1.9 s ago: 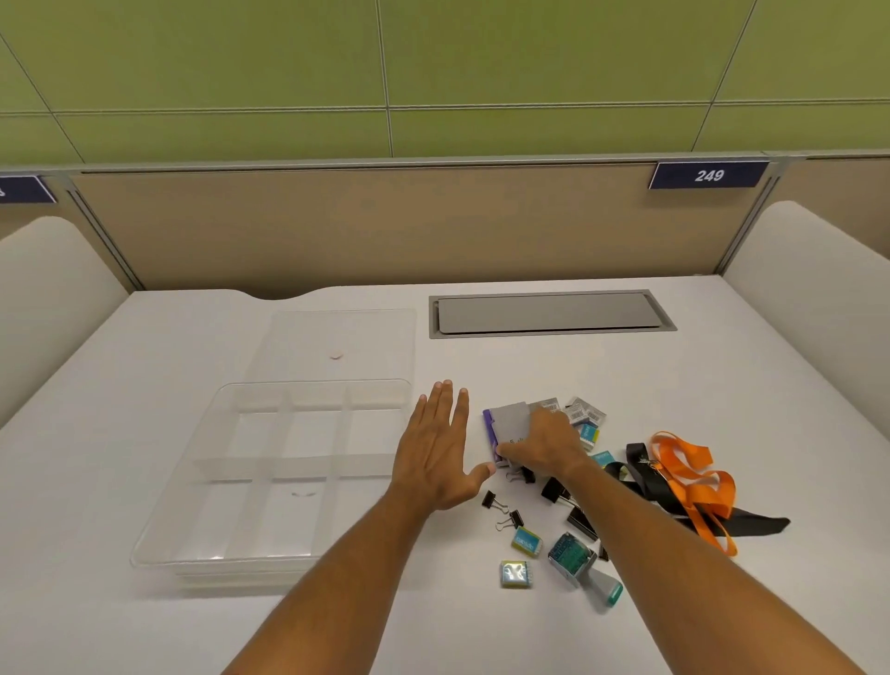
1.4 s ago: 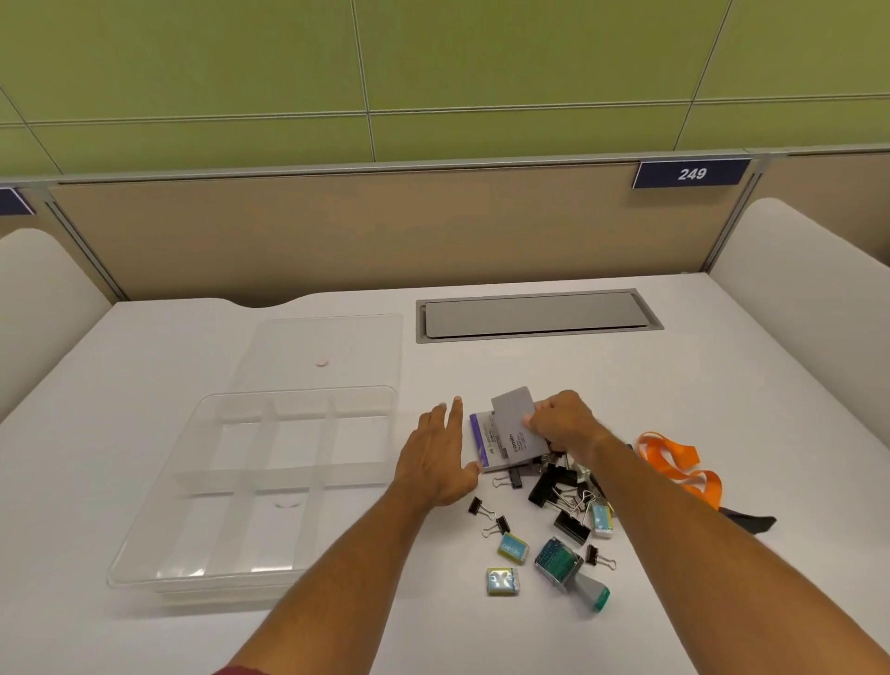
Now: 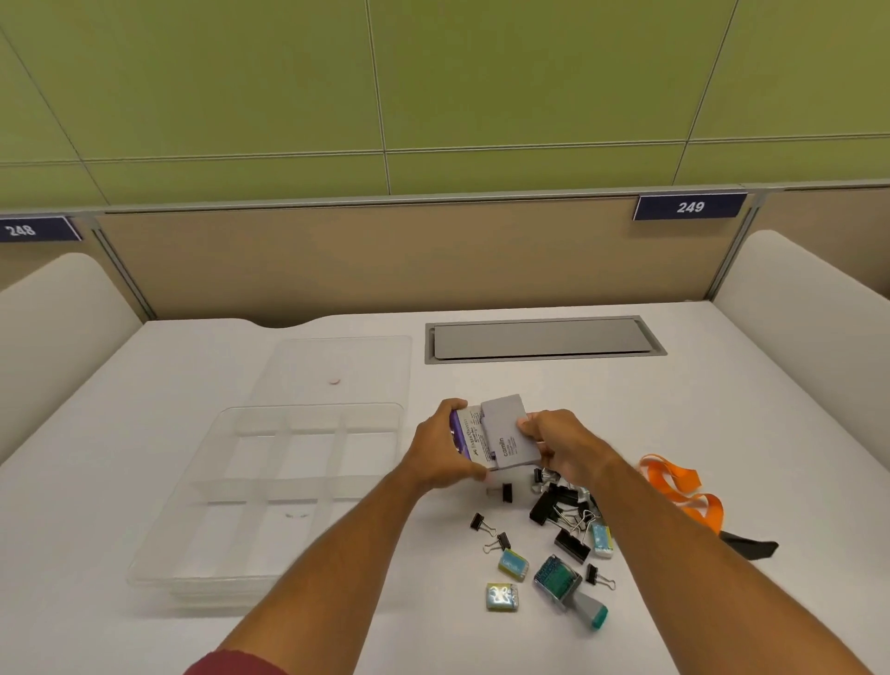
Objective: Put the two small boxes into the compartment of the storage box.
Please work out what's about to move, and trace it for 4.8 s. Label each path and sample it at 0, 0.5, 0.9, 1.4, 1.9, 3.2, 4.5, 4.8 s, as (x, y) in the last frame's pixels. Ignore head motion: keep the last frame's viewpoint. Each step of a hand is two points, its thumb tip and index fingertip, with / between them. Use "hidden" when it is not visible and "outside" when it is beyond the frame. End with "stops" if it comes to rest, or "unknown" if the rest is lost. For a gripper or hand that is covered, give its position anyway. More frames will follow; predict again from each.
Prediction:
small grey box: (509, 430) (462, 419) (404, 412) (366, 427) (357, 448) hidden hidden hidden
small white box with purple stripe: (473, 436) (423, 434) (350, 419) (298, 423) (300, 419) (369, 436) hidden (364, 451)
left hand: (493, 475)/(468, 407) (419, 432)/(404, 397) (335, 415)/(330, 412) (286, 412)/(279, 420) (288, 408)/(280, 419) (328, 426)/(312, 380) (398, 462)/(381, 397) (446, 493)/(430, 421)
right hand: (520, 423)/(513, 428) (472, 410)/(468, 411) (414, 406)/(420, 387) (385, 408)/(389, 401) (381, 430)/(377, 429) (378, 405)/(387, 411) (409, 447)/(437, 404) (468, 484)/(495, 432)

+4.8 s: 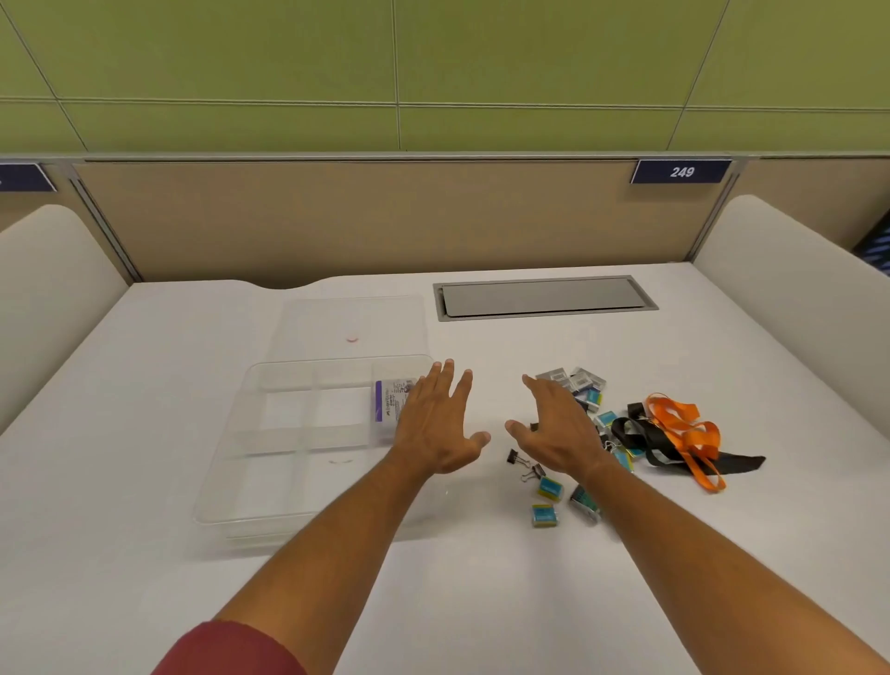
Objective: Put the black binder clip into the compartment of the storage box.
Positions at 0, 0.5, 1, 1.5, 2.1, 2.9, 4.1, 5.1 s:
bunch of small black binder clips: (531, 430) (531, 430) (531, 430) (531, 430) (535, 422) (615, 405) hidden hidden
left hand: (489, 428)/(467, 366) (515, 469)/(501, 408) (509, 462)/(511, 454) (501, 449)/(496, 450) (500, 446)/(501, 453) (544, 467)/(530, 457) (548, 445)/(540, 456) (564, 417)/(556, 400)
right hand: (509, 419)/(527, 374) (545, 449)/(553, 402) (556, 448)/(555, 401) (556, 436)/(542, 400) (538, 428)/(531, 410) (616, 407)/(610, 411) (627, 497)/(638, 487) (628, 406)/(617, 418)

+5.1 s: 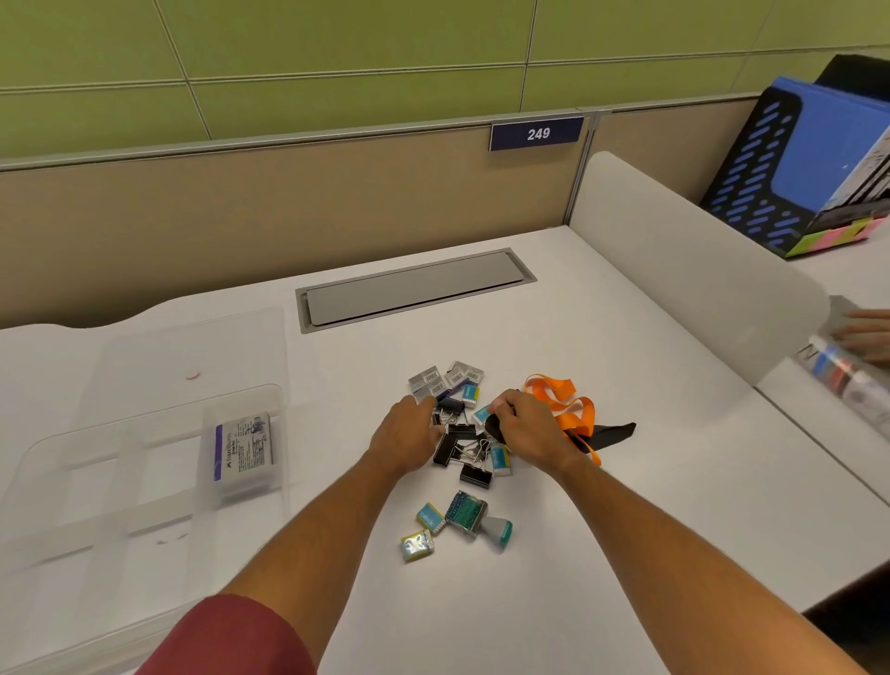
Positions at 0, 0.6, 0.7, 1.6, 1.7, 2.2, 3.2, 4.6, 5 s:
bunch of small black binder clips: hidden hidden hidden (409, 433) (410, 435) (409, 440) (391, 445) outside outside
bunch of small black binder clips: hidden hidden hidden hidden hidden hidden (504, 427) (193, 479) (113, 520)
left hand: (441, 423)/(433, 404) (424, 417)/(413, 418) (422, 417)/(411, 419) (411, 429)/(399, 431) (411, 430)/(399, 433) (410, 436)/(397, 438) (394, 438)/(381, 443) outside/(3, 563) outside
right hand: (498, 401)/(490, 415) (499, 440)/(496, 445) (504, 438)/(509, 448) (472, 473)/(474, 449) (476, 472)/(475, 443) (474, 460)/(486, 447) (485, 402)/(483, 415) (146, 479)/(122, 490) (60, 521)/(28, 536)

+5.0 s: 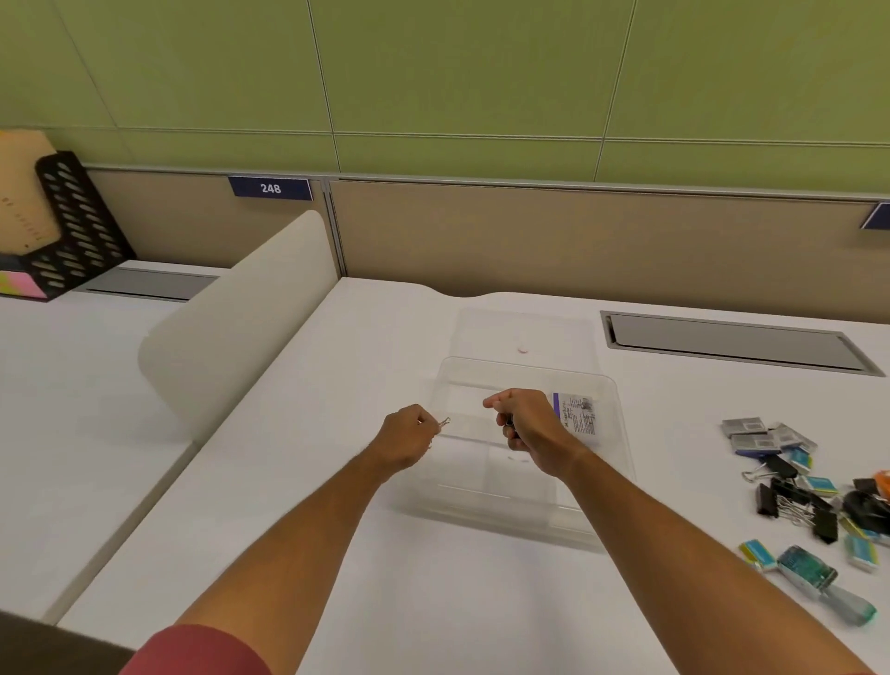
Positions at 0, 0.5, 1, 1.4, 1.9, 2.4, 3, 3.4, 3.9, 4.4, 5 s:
bunch of small black binder clips: (441, 423) (468, 460) (466, 480) (455, 477) stops
bunch of small black binder clips: (510, 426) (512, 437) (504, 423) (495, 424) (454, 446) stops
left hand: (431, 425)/(434, 434) (466, 442)/(463, 441) (478, 477)/(483, 408) (474, 473)/(474, 419) (442, 423)/(434, 376) (433, 415)/(424, 372) (436, 417)/(428, 374) (480, 430)/(470, 374) (590, 452)/(577, 388) (711, 499)/(696, 429) (780, 522)/(762, 457)
right hand: (501, 410)/(484, 410) (505, 426)/(486, 422) (482, 422)/(484, 417) (482, 429)/(474, 423) (463, 435)/(452, 429) (458, 435)/(448, 430) (471, 432)/(461, 414) (498, 444)/(521, 395) (606, 464)/(643, 413) (727, 505)/(766, 456) (814, 533)/(831, 492)

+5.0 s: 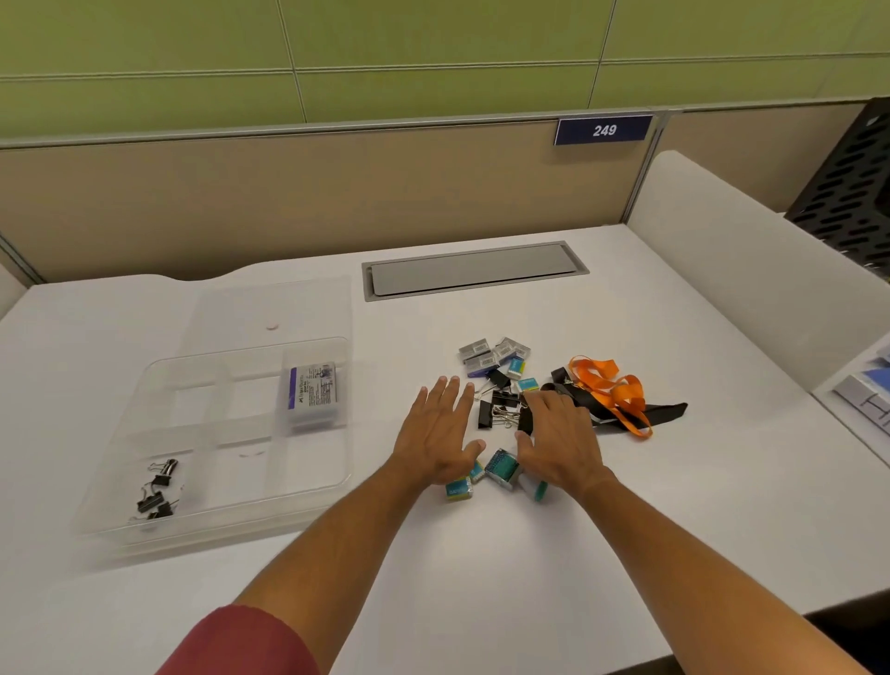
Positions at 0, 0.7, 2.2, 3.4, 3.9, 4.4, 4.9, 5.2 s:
bunch of large black binder clips: (485, 415) (502, 413) (474, 395) (440, 408) (384, 410) (261, 424) (154, 457) (169, 478)
bunch of large black binder clips: (524, 419) (549, 412) (509, 404) (511, 384) (434, 382) (308, 396) (240, 410) (229, 415)
left hand: (482, 434)/(469, 379) (495, 436)/(499, 389) (470, 409)/(467, 385) (451, 419)/(429, 402) (401, 422)/(376, 407) (276, 434)/(249, 424) (173, 469)/(149, 459) (177, 493)/(144, 476)
right hand: (513, 431)/(526, 391) (534, 421)/(539, 403) (494, 410)/(513, 389) (497, 384)/(507, 387) (420, 385)/(429, 386) (304, 394)/(313, 397) (237, 413)/(231, 411) (224, 419)/(217, 416)

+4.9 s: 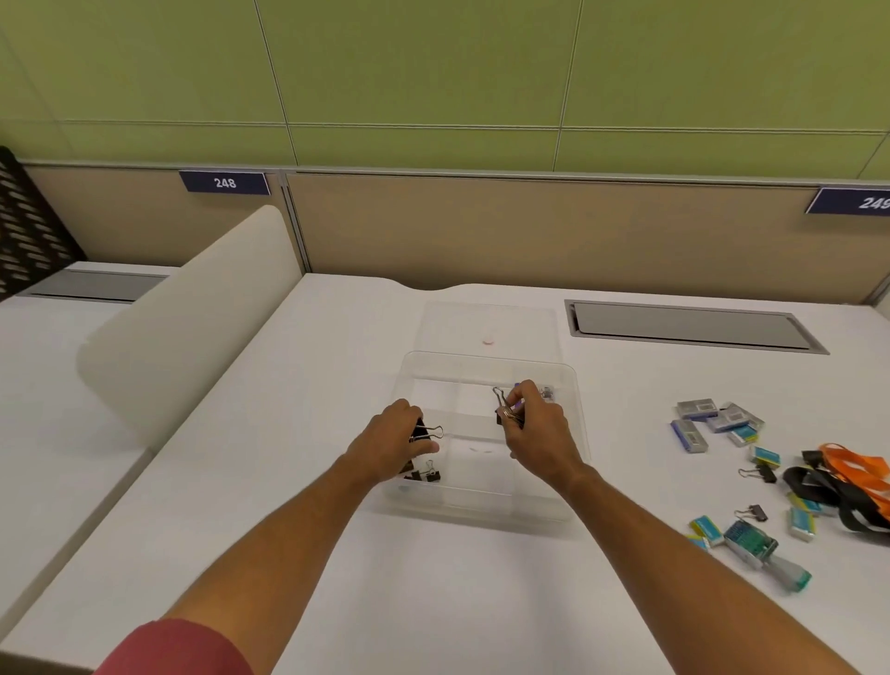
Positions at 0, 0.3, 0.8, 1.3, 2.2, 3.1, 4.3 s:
bunch of large black binder clips: (421, 431) (427, 452) (417, 440) stops
bunch of large black binder clips: (506, 411) (494, 412) (455, 422) (421, 451) (428, 461) stops
left hand: (438, 445)/(417, 432) (435, 467)/(410, 444) (427, 446)/(416, 400) (374, 425)/(367, 380) (408, 430)/(398, 373) (595, 461)/(586, 393) (752, 512)/(728, 449)
right hand: (506, 412)/(508, 410) (492, 415)/(493, 411) (449, 424)/(447, 422) (408, 446)/(417, 448) (437, 440)/(448, 393) (609, 470)/(655, 422) (782, 489)/(780, 459)

